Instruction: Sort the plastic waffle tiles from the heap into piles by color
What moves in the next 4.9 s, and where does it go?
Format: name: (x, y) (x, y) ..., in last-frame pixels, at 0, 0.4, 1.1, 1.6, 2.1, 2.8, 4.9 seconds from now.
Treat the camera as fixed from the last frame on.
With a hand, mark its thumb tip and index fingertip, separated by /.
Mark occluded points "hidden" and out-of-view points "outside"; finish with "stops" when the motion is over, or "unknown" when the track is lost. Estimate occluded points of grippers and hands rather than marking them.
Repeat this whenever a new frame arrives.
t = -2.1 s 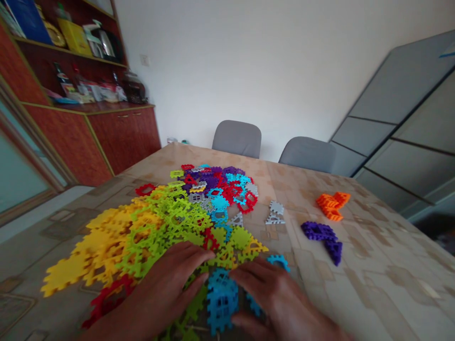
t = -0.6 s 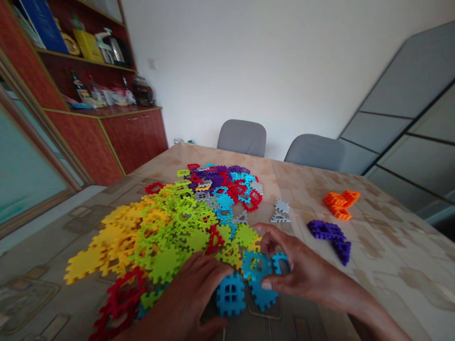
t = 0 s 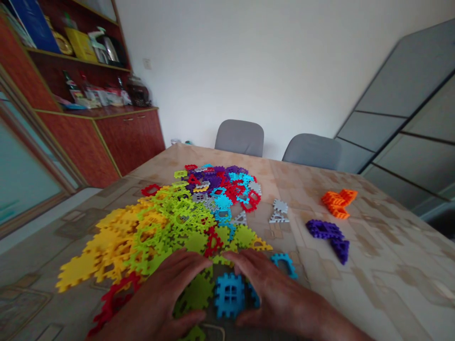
stack of blue window tiles: (230, 295) (230, 295) (230, 297) (234, 299) (257, 301) (369, 271) (350, 229)
left hand: (196, 310)/(211, 263) (212, 333)/(226, 273) (203, 316)/(229, 273) (210, 324)/(231, 283) (221, 315)/(247, 280) (366, 285)/(356, 257) (230, 234)/(239, 222)
right hand: (237, 340)/(220, 257) outside/(222, 255) (236, 336)/(218, 257) (237, 335)/(221, 260) outside/(248, 269) (381, 292)/(355, 256) (343, 229)/(346, 223)

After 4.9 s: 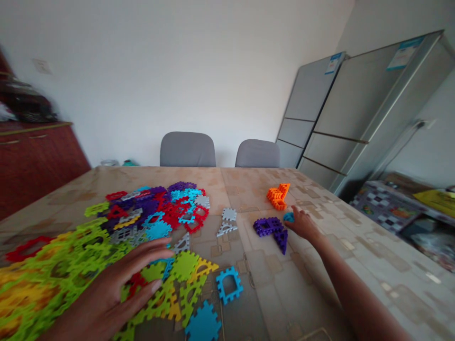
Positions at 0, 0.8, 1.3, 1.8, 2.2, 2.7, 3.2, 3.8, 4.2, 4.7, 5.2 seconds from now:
blue square frame tile: (162, 265) (162, 265) (162, 265) (160, 264) (152, 272) (149, 278) (144, 286) (155, 263) (165, 276) (223, 284) (222, 286)
solid blue square tile: (159, 230) (159, 230) (159, 230) (159, 230) (159, 230) (159, 230) (159, 230) (159, 240) (159, 246) (159, 254) (139, 278)
red triangle tile: (136, 294) (136, 294) (136, 294) (136, 294) (102, 329) outside stops
left hand: (158, 274)/(171, 253) (132, 236)/(141, 221) (136, 236)/(149, 219) (156, 264)/(164, 254) (132, 287)/(147, 274) (129, 299)/(148, 279) (145, 285)/(159, 273) (158, 276)/(173, 233) (165, 291)/(177, 235) (147, 267)/(169, 240) (137, 260)/(150, 260)
right hand: (286, 220)/(288, 213) (270, 205)/(263, 199) (206, 253)/(184, 249) (205, 256)/(193, 261) (205, 263)/(198, 266) (220, 279)/(208, 275) (211, 273)/(202, 272) (195, 275)/(186, 247) (178, 296)/(172, 259) (245, 293)/(225, 272) (241, 299)/(221, 279)

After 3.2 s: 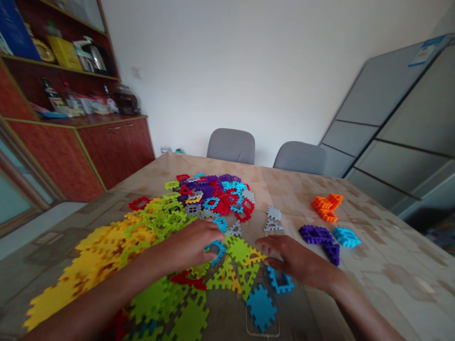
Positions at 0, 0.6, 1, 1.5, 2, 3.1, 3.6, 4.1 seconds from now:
blue square frame tile: (215, 252) (230, 236) (244, 248) (281, 272) (281, 274) (286, 274) stops
blue square frame tile: hidden hidden hidden hidden hidden (239, 254) (253, 272) (279, 269)
solid blue square tile: (220, 224) (219, 227) (219, 228) (219, 231) (212, 245) hidden hidden (211, 261)
left hand: (212, 252)/(221, 246) (225, 248)/(236, 217) (237, 261)/(243, 219) (209, 238)/(225, 221) (210, 231)/(215, 234) (239, 268)/(245, 240) (242, 286)/(255, 258) (212, 257)/(223, 237)
right hand: (266, 260)/(256, 257) (254, 257)/(245, 231) (242, 269)/(237, 238) (297, 289)/(276, 263) (291, 293)/(272, 269) (269, 282)/(263, 250) (255, 301)/(251, 262) (295, 276)/(273, 252)

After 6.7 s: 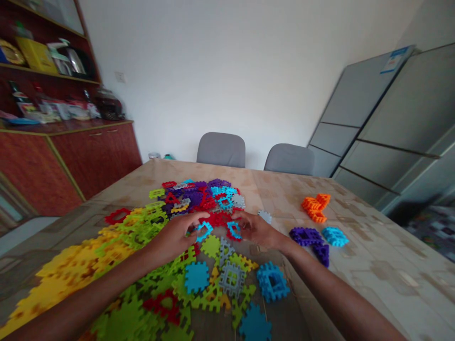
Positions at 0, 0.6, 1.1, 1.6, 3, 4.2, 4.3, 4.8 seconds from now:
blue square frame tile: (234, 229) (245, 234) (266, 245) (277, 272) (272, 280) stops
blue square frame tile: (203, 230) (198, 235) (199, 234) (218, 258) (215, 261) (219, 262) (221, 262) (243, 261)
left hand: (203, 228)/(209, 218) (195, 240)/(205, 226) (200, 240)/(204, 224) (213, 266)/(224, 247) (204, 274)/(226, 249) (210, 277)/(230, 249) (211, 278)/(231, 249) (233, 275)/(246, 233)
right hand: (236, 236)/(229, 225) (243, 244)/(237, 222) (265, 251)/(260, 236) (278, 264)/(272, 255) (278, 307)/(257, 259) (271, 310)/(252, 263) (271, 311)/(251, 262) (275, 268)/(268, 252)

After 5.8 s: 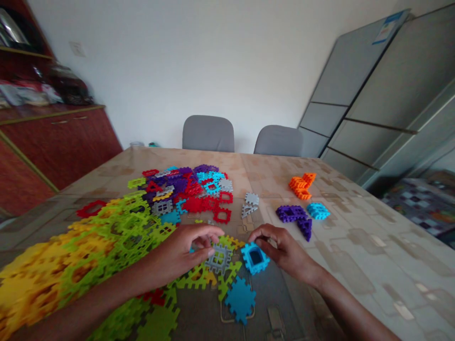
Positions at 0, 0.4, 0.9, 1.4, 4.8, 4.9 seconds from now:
blue square frame tile: (255, 262) (256, 262) (257, 263) (268, 259) (324, 210) (330, 214)
blue square frame tile: (255, 260) (256, 260) (257, 261) (268, 257) (324, 209) (330, 213)
blue square frame tile: (255, 259) (256, 258) (257, 260) (267, 256) (324, 207) (330, 211)
blue square frame tile: (255, 257) (256, 257) (257, 258) (267, 255) (325, 206) (330, 210)
blue square frame tile: (255, 255) (257, 255) (258, 257) (268, 254) (325, 205) (329, 208)
left hand: (212, 247)/(223, 238) (218, 260)/(232, 250) (222, 263)/(238, 252) (221, 264)/(237, 253) unknown
right hand: (254, 241)/(249, 245) (258, 283)/(244, 238) (263, 282)/(245, 252) (272, 273)/(255, 245) (314, 204)/(317, 197) (314, 203)/(318, 195)

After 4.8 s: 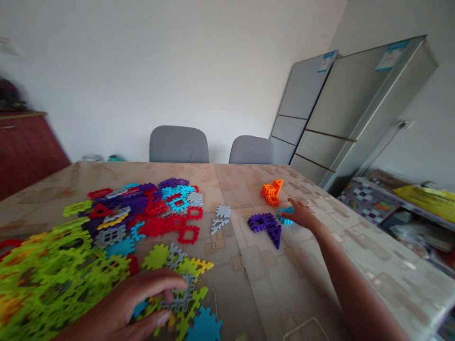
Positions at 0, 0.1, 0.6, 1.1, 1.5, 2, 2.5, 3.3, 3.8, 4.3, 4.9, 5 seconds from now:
solid blue square tile: (204, 328) (204, 328) (204, 328) (207, 329) (203, 325) (210, 315) (227, 294) (227, 307) (220, 305) (217, 298) stops
solid blue square tile: (140, 307) (140, 307) (140, 307) (140, 307) (140, 307) (140, 307) (140, 307) (140, 307) (136, 291) (160, 291) (217, 292) (218, 291)
solid blue square tile: hidden hidden outside outside outside outside outside (224, 301) (219, 301) (217, 295) stops
right hand: (284, 209)/(287, 202) (284, 209)/(287, 200) (239, 276)/(226, 261) outside/(184, 293) outside/(188, 284) (213, 328)/(193, 284) (222, 290)/(219, 262) (239, 259)/(228, 252) (224, 332)/(201, 283) (230, 283)/(218, 252) (220, 329)/(206, 275) (223, 322)/(204, 280)

